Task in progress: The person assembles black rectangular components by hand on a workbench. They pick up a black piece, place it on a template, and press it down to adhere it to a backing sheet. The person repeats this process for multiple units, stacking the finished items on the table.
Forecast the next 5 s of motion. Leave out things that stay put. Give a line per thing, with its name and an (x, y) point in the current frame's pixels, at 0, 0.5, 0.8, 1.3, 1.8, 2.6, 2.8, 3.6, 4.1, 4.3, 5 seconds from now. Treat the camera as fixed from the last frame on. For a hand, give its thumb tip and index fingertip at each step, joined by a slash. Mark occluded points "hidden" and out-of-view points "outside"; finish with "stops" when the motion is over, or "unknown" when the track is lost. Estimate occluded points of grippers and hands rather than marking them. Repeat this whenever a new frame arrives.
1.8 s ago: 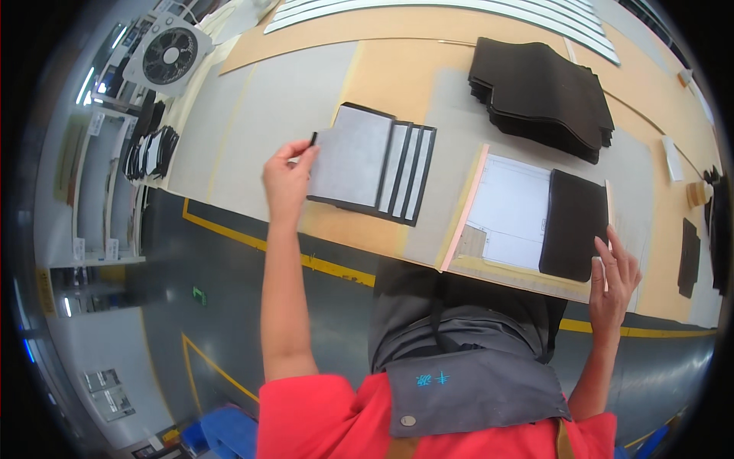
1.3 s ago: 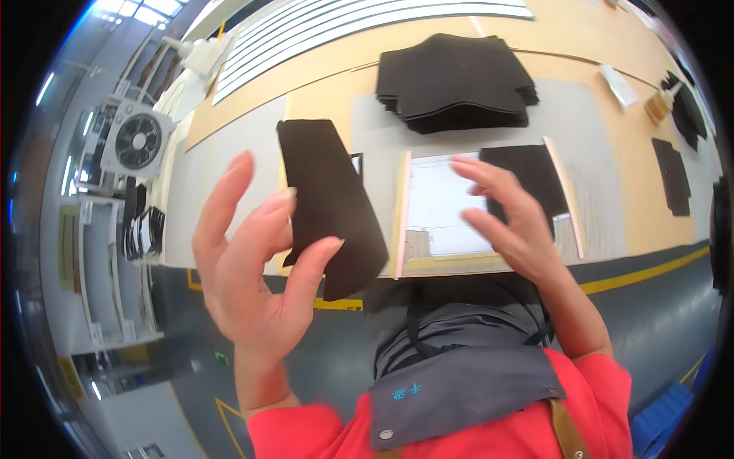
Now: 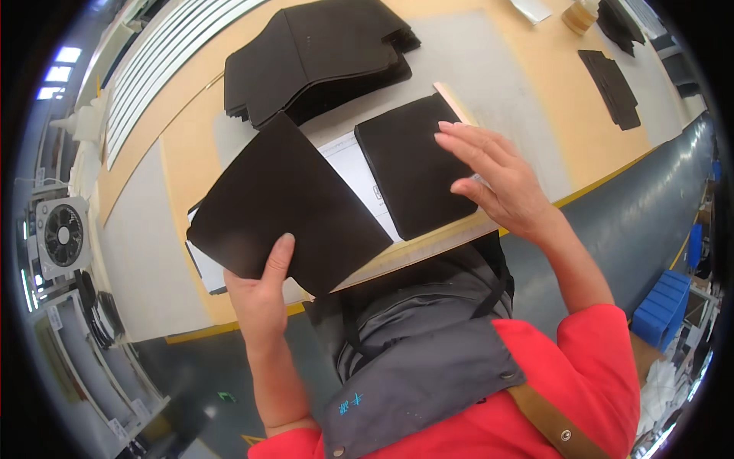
black panel with white backing: (287, 207) (319, 199) (329, 194) (332, 196) (336, 197) (336, 195) (336, 195) (337, 194) (331, 193) (334, 191) (337, 200)
left hand: (287, 237)/(270, 215) (312, 221)/(306, 205) (319, 214)/(314, 201) unknown
right hand: (448, 191)/(440, 139) (446, 228)/(428, 179) (445, 229)/(427, 179) unknown

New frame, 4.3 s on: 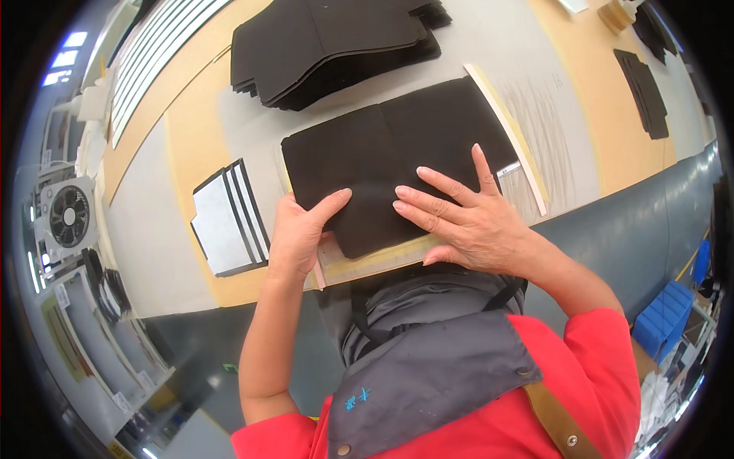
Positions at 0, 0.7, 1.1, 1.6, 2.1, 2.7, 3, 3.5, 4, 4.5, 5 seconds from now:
left hand: (348, 191)/(341, 184) (316, 202)/(305, 180) (319, 201)/(308, 186) (320, 199)/(305, 181) (317, 199)/(296, 174) (336, 197)/(336, 174) (388, 160)/(392, 132) (387, 163)/(387, 127) (395, 163)/(394, 122) (409, 170)/(392, 118) (444, 264)/(429, 204)
right hand: (425, 267)/(400, 206) (433, 254)/(407, 199) (437, 253)/(410, 198) (437, 254)/(412, 197) (437, 254)/(411, 197) (435, 254)/(408, 203) (430, 259)/(407, 206) (432, 256)/(407, 205) (432, 251)/(408, 202) (458, 272)/(434, 222) (439, 246)/(409, 187)

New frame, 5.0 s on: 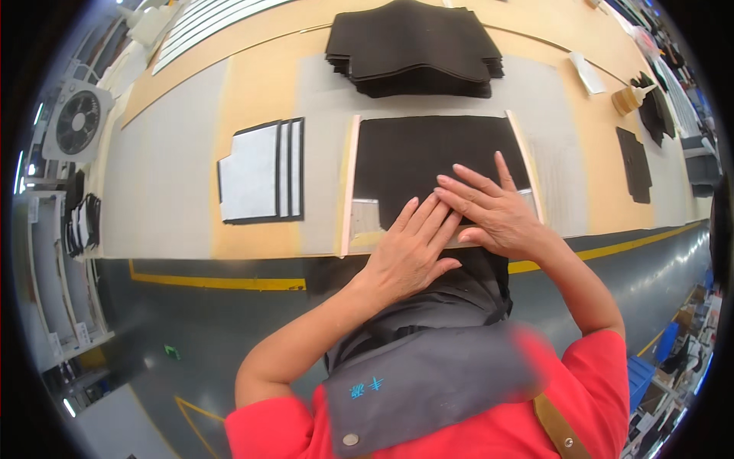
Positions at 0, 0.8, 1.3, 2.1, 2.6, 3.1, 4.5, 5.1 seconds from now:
black panel with white backing: (401, 166) (401, 166) (401, 166) (404, 166) (415, 153) (390, 39) stops
black notched panel: (484, 155) (484, 155) (484, 155) (486, 167) (506, 164) (467, 39) (460, 47) (460, 47)
black notched panel: (635, 164) (635, 164) (635, 164) (635, 164) (635, 164) (635, 164) (627, 169) (661, 142)
left hand: (453, 266)/(456, 207) (449, 269)/(454, 214) (424, 176)/(413, 126) (478, 249)/(479, 184) (372, 172)/(318, 129) (347, 36)/(325, 22) (583, 240)/(579, 188) (486, 182)/(482, 137)
right hand: (456, 244)/(442, 191) (450, 174)/(446, 122) (468, 182)/(470, 131) (499, 119)/(504, 115) (522, 155)/(531, 138) (471, 19)/(481, 12) (636, 165)/(644, 168) (678, 159)/(675, 151)

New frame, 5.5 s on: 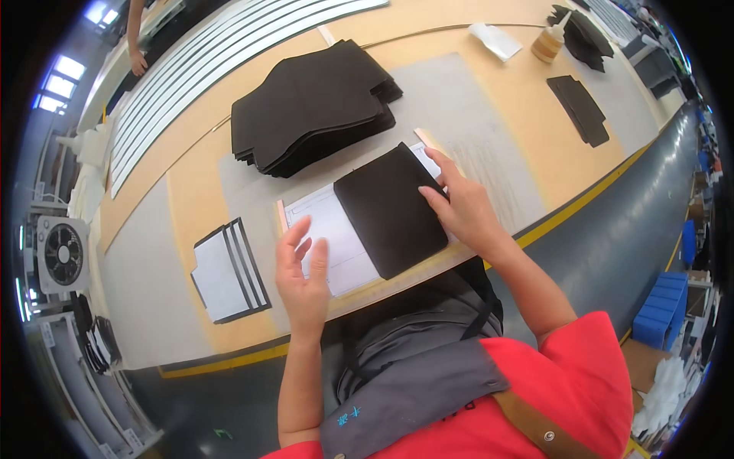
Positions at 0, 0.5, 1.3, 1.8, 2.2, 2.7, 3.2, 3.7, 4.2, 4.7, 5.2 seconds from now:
black notched panel: (390, 211) (402, 205) (410, 196) (407, 199) (407, 199) (405, 200) (403, 200) (402, 203) (408, 195) stops
black panel with white backing: (220, 275) (220, 275) (220, 275) (220, 275) (220, 275) (220, 275) (220, 275) (220, 275) (220, 275) (231, 271) (197, 302)
left hand: (320, 240)/(306, 216) (415, 212)/(413, 185) (418, 211)/(421, 182) (419, 213)/(422, 182) (420, 213)/(423, 182) (430, 197)/(435, 167) (426, 198)/(432, 168) (432, 191)/(431, 161) (302, 222)/(281, 197) (210, 285)/(203, 284) (158, 321)/(159, 316)
right hand: (424, 186)/(431, 147) (454, 219)/(449, 188) (496, 199)/(492, 184) (469, 227)/(465, 204) (458, 235)/(456, 208) (458, 239)/(457, 214) (456, 240)/(455, 213) (458, 236)/(457, 208) (489, 216)/(481, 189) (450, 230)/(432, 210) (428, 247)/(421, 230)

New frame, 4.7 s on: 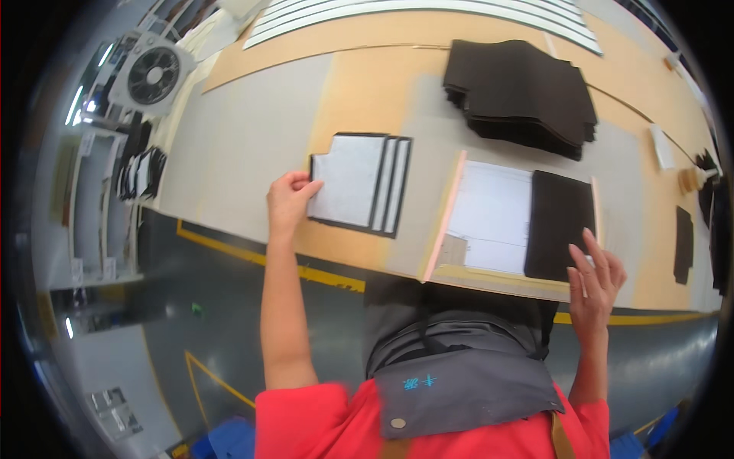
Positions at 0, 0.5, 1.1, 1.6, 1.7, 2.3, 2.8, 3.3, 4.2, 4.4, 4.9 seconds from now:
black panel with white backing: (346, 181) (308, 190) (328, 126) (506, 200) (494, 185) (524, 223) (506, 198) (475, 193) (491, 207) stops
left hand: (317, 182)/(307, 177) (252, 183)/(253, 179) (265, 153)/(172, 83) (391, 221)/(381, 178) (404, 228)/(386, 176) (504, 242)/(504, 231) (496, 218)/(489, 207) (457, 202)/(453, 186) (480, 208)/(476, 198) stops
right hand: (574, 270)/(575, 247) (556, 273)/(565, 257) (547, 264)/(557, 247) (508, 255)/(523, 178) (503, 256)/(502, 194) (545, 244)/(556, 223) (568, 233)/(587, 204) (545, 292)/(558, 252) stops

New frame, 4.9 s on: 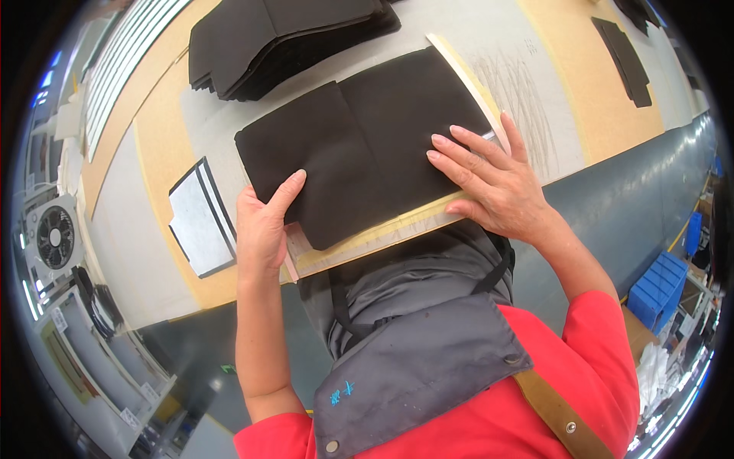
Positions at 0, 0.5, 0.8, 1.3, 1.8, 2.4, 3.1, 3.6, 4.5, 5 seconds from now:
left hand: (301, 173)/(298, 163) (301, 171)/(299, 163) (302, 170)/(300, 164) (302, 171)/(299, 163) (303, 171)/(302, 161) (299, 170)/(291, 163) (301, 171)/(298, 164) (295, 182)/(290, 161) (285, 177)/(272, 165) (285, 178)/(268, 164)

